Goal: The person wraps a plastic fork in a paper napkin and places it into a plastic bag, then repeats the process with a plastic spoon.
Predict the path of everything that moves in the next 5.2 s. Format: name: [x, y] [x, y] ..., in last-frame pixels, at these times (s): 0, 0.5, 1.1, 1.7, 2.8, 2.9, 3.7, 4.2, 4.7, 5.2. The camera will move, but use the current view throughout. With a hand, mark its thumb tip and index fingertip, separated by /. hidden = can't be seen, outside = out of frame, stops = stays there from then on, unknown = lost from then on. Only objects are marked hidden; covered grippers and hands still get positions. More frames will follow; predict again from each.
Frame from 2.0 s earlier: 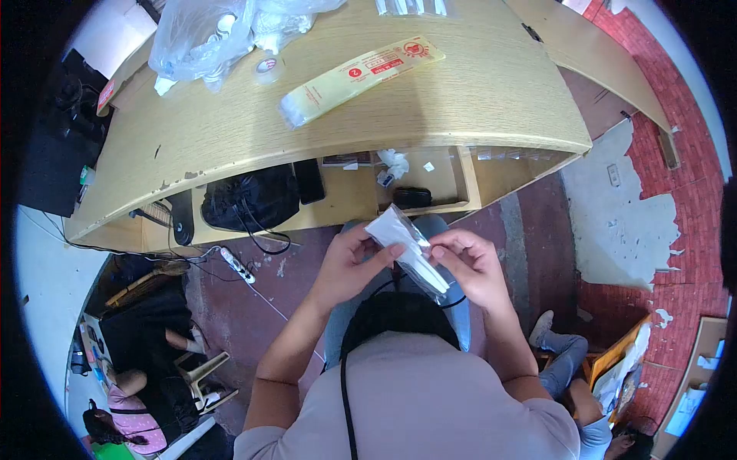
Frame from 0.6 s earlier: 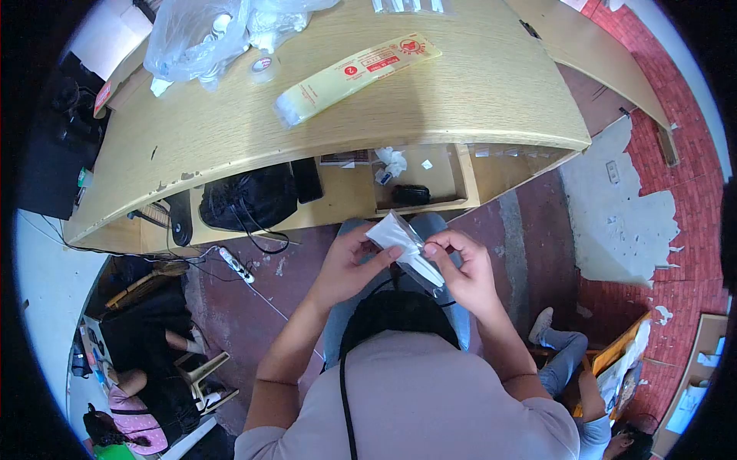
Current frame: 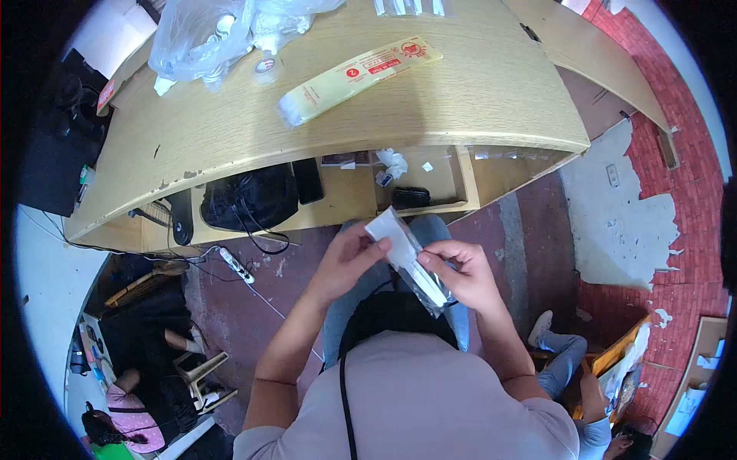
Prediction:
napkin-wrapped fork in clear sleeve: [408, 259] [410, 266] [415, 240] outside outside outside outside outside stops
left hand: [389, 244]/[395, 233] [390, 227]/[390, 224] [384, 229]/[392, 210] [347, 278]/[348, 268] stops
right hand: [422, 260]/[419, 257] [413, 277]/[409, 274] [463, 282]/[455, 260] outside/[459, 2] outside outside [428, 1]/outside [426, 6]/[441, 3] [434, 1]/outside outside

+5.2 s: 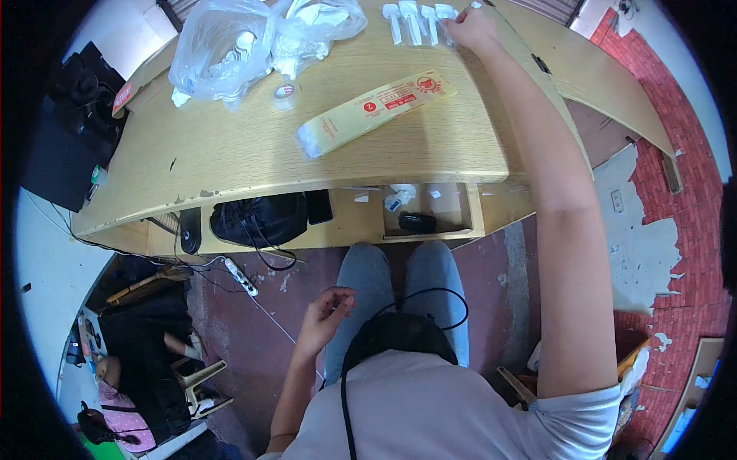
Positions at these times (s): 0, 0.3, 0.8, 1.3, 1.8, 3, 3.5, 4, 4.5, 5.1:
white paper napkin: hidden hidden hidden hidden hidden hidden hidden [163, 75] [159, 65] [208, 203]
left hand: [350, 301]/[353, 295] [330, 308]/[335, 306] [144, 117]/[143, 110] [183, 84]/[182, 71] [189, 81]/[180, 76] [189, 84]/[178, 75] [180, 79]/[175, 75] [153, 69]/[149, 71] [138, 47]/[132, 55] [127, 190]/[133, 183]
right hand: [440, 25]/[463, 25] [475, 15]/[484, 18] [547, 363]/[536, 341] [541, 360]/[534, 340] [540, 353]/[533, 332] [533, 348]/[526, 325] [532, 342]/[525, 319] [528, 340]/[522, 317] [521, 332]/[513, 310] [395, 305]/[383, 239]

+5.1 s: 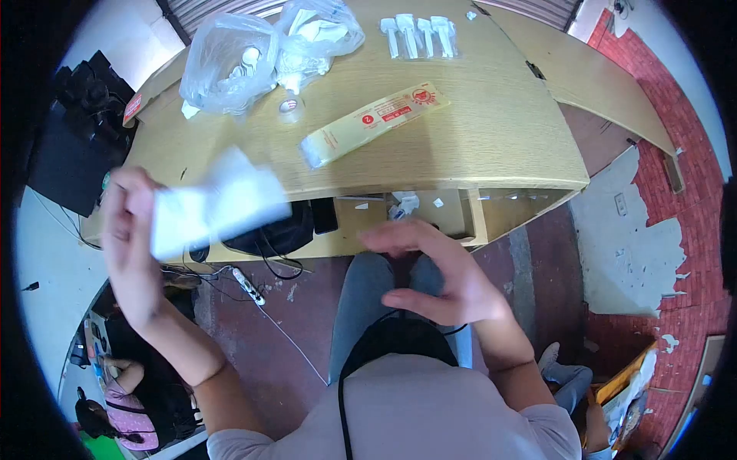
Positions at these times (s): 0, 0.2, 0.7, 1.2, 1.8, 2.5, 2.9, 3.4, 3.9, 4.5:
white paper napkin: [219, 207] [320, 295] [403, 264] [430, 259] [448, 267] [446, 271] [467, 266] [469, 275] [467, 284] [467, 286]
left hand: [145, 192]/[151, 187] [266, 226]/[267, 225] [352, 227]/[349, 221] [372, 241]/[402, 217] [417, 259]/[413, 243] [414, 274]/[425, 255] [378, 274]/[404, 247] [247, 56]/[239, 63] [262, 62]/[243, 70] [259, 60]/[242, 65]
right hand: [390, 303]/[377, 241] [366, 316]/[353, 229] [450, 263]/[438, 231] [479, 262]/[475, 240] [495, 270]/[483, 265] [490, 264]/[481, 256] [506, 270]/[508, 253] [506, 282]/[508, 265] [503, 289]/[504, 272] [503, 290]/[504, 273]

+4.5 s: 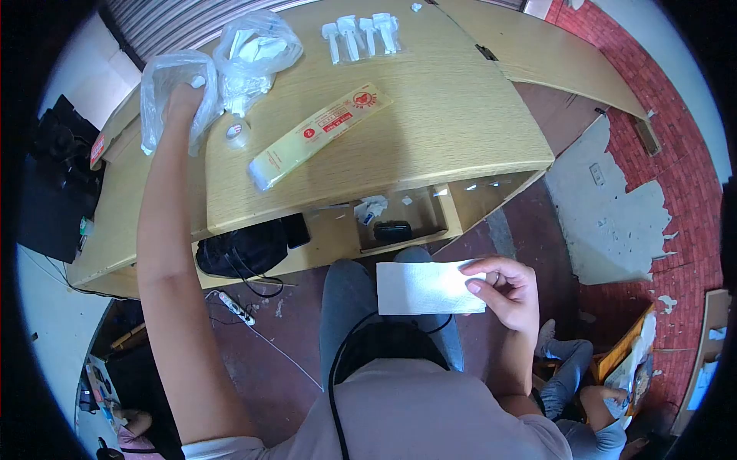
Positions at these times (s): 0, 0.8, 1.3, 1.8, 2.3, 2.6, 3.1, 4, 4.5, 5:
white paper napkin: [431, 287] [434, 289] [432, 291] [426, 290] [416, 289] [415, 286] [418, 262] [414, 243] [426, 256] [412, 235]
white plastic spoon: hidden hidden hidden hidden [179, 84] [170, 91] [146, 213] [384, 263] [395, 266] [408, 274]
left hand: [206, 87]/[192, 93] [204, 88]/[191, 92] [204, 85]/[190, 92] [188, 86]/[180, 90] [180, 78]/[188, 74] [168, 80]/[175, 74] [139, 227]/[153, 186] [385, 281]/[386, 267] [394, 280]/[391, 266] [400, 289]/[395, 263]
right hand: [470, 287]/[468, 270] [473, 288]/[471, 272] [470, 287]/[468, 273] [465, 285]/[461, 273] [455, 283]/[451, 270] [454, 280]/[448, 267] [462, 266]/[458, 248] [470, 293]/[437, 234] [403, 281]/[397, 260] [419, 265]/[414, 244]

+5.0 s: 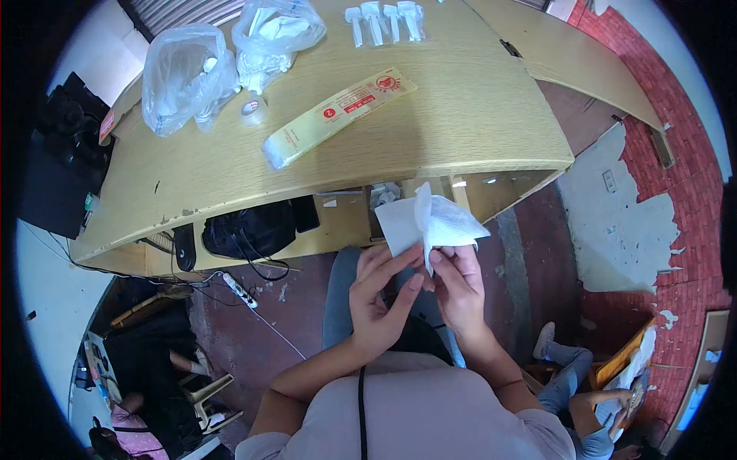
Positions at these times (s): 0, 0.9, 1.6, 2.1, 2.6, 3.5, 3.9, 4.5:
white paper napkin: [431, 224] [417, 225] [414, 230] [408, 222] [412, 232] [411, 235] [407, 232] [409, 241]
white plastic spoon: [424, 264] [422, 256] [424, 254] [408, 268] [399, 271] [401, 269] [401, 270] [400, 282]
left hand: [415, 279]/[412, 252] [349, 222]/[409, 206] [387, 248]/[400, 206] [395, 234]/[386, 209] [389, 231]/[373, 215] [390, 237]/[378, 222] [386, 233]/[374, 222] [389, 241]/[371, 226]
right hand: [436, 255]/[432, 234] [438, 275]/[444, 254] [439, 280]/[440, 261] [418, 285]/[424, 271] [406, 287]/[422, 269] [395, 266]/[401, 233] [404, 262]/[406, 242] [399, 265]/[402, 241]

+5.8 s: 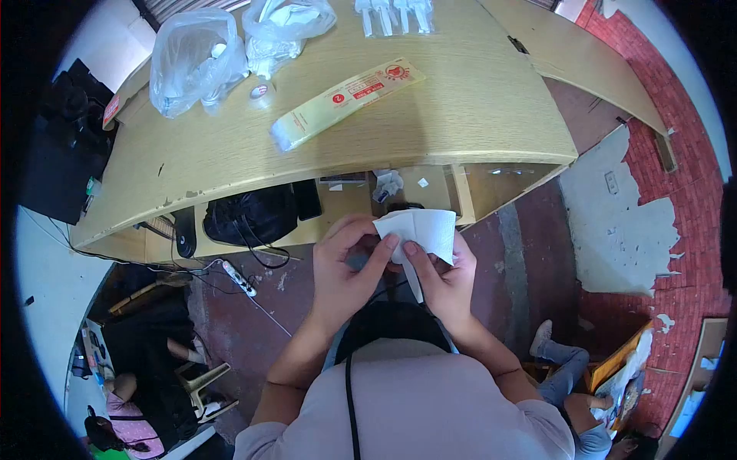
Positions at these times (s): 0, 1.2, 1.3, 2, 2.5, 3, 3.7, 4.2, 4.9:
white paper napkin: [419, 233] [419, 231] [418, 229] [413, 215] [409, 220] [414, 227] [412, 226] [416, 225] [409, 225]
left hand: [397, 241]/[390, 228] [400, 231]/[395, 221] [398, 228]/[391, 219] [390, 219]/[384, 209] [390, 223]/[383, 213] [398, 230]/[391, 220] [391, 227]/[385, 219] [393, 230]/[390, 218] [386, 228]/[382, 223]
right hand: [410, 247]/[415, 226] [402, 262]/[411, 232] [399, 266]/[406, 233] [400, 269]/[417, 230] [405, 266]/[426, 226] [398, 272]/[406, 227] [408, 261]/[408, 232] [414, 250]/[415, 231] [425, 248]/[444, 228]

